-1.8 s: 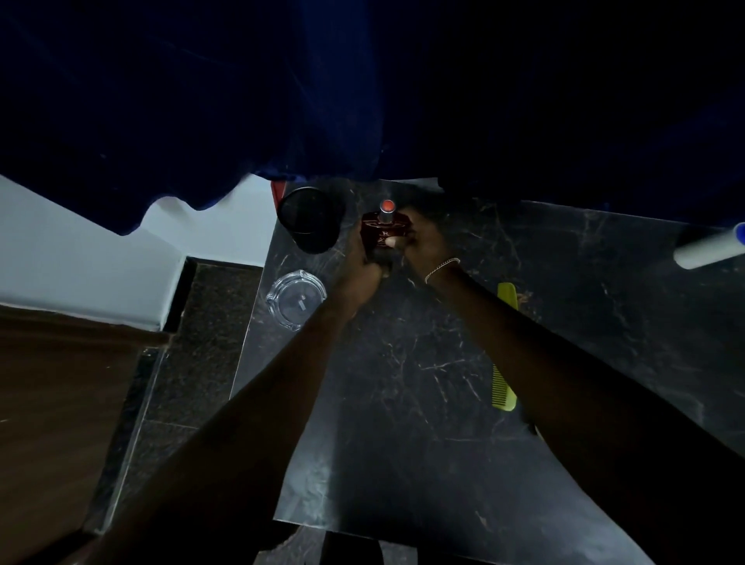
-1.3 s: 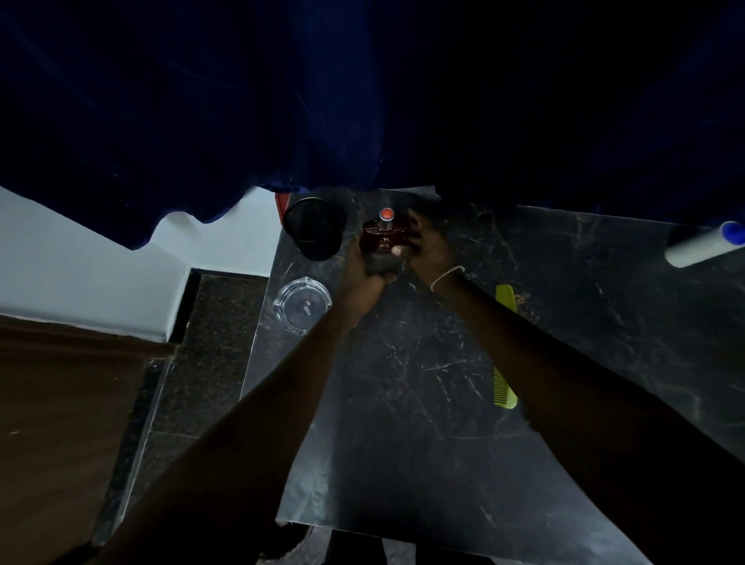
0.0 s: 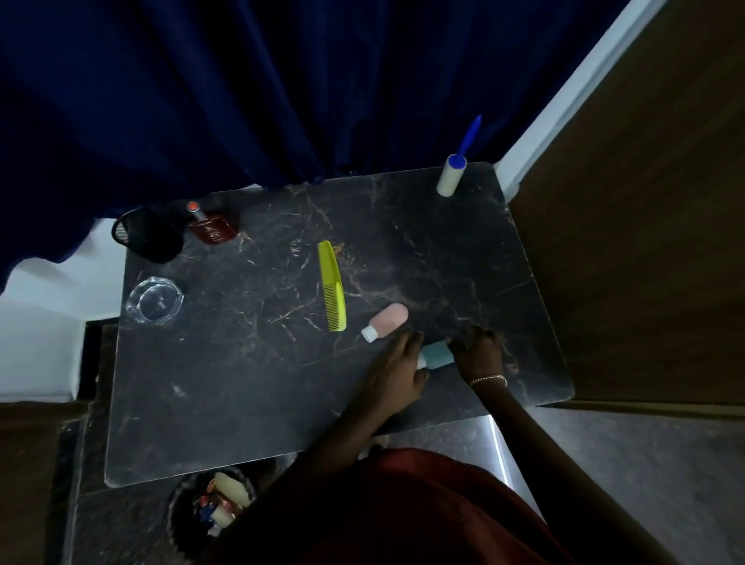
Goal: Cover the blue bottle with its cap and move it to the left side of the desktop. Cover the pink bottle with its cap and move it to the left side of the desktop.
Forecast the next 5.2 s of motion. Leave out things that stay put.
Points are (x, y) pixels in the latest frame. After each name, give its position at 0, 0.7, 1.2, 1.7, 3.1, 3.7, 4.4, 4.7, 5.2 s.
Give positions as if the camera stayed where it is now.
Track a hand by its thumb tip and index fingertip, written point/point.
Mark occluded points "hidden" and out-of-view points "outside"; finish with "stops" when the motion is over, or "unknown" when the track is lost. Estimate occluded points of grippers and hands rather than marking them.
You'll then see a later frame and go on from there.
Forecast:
light blue squeeze bottle: (435, 355) (433, 342) (357, 309) (247, 276) (207, 272) stops
pink squeeze bottle: (387, 322) (387, 322) (387, 322) (387, 322) (387, 322) (387, 322) (391, 316) (391, 318) (333, 333)
left hand: (426, 369)/(416, 330) (419, 359)/(413, 338) (350, 336)/(339, 319) (240, 301)/(237, 287) (209, 284)/(195, 268) (273, 333)/(258, 299) (386, 327)/(379, 300) (387, 327)/(382, 314) (339, 350)/(325, 339)
right hand: (450, 343)/(459, 334) (449, 337)/(449, 333) (351, 323)/(352, 315) (245, 292)/(252, 277) (219, 286)/(221, 257) (287, 326)/(297, 288) (397, 313)/(404, 310) (397, 316)/(401, 310) (334, 347)/(334, 336)

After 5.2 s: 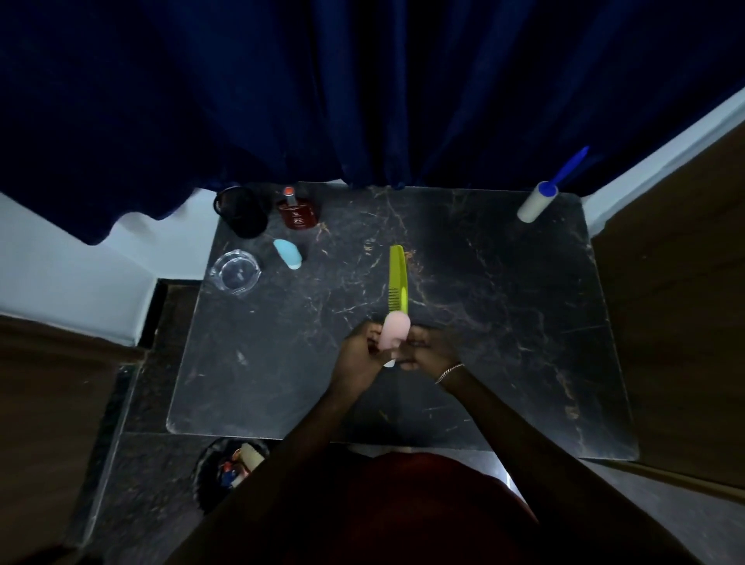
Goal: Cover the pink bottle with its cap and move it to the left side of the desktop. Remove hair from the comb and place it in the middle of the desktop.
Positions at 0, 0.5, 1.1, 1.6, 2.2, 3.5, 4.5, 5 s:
pink squeeze bottle: (393, 335) (302, 304) (286, 289) stops
yellow-green comb: (398, 288) (398, 288) (398, 288) (398, 288) (396, 288) (405, 308) (371, 295) (349, 265)
left hand: (399, 353)/(386, 339) (300, 320)/(292, 311) (276, 305)/(275, 288) (274, 311)/(268, 289) (344, 329)/(346, 314) (382, 315)/(400, 332) (365, 312)/(368, 306) (349, 273)/(344, 272)
right hand: (394, 349)/(394, 338) (303, 316)/(310, 307) (290, 296)/(288, 284) (291, 305)/(297, 279) (385, 316)/(399, 309) (426, 341)/(426, 329) (372, 310)/(379, 289) (354, 272)/(356, 259)

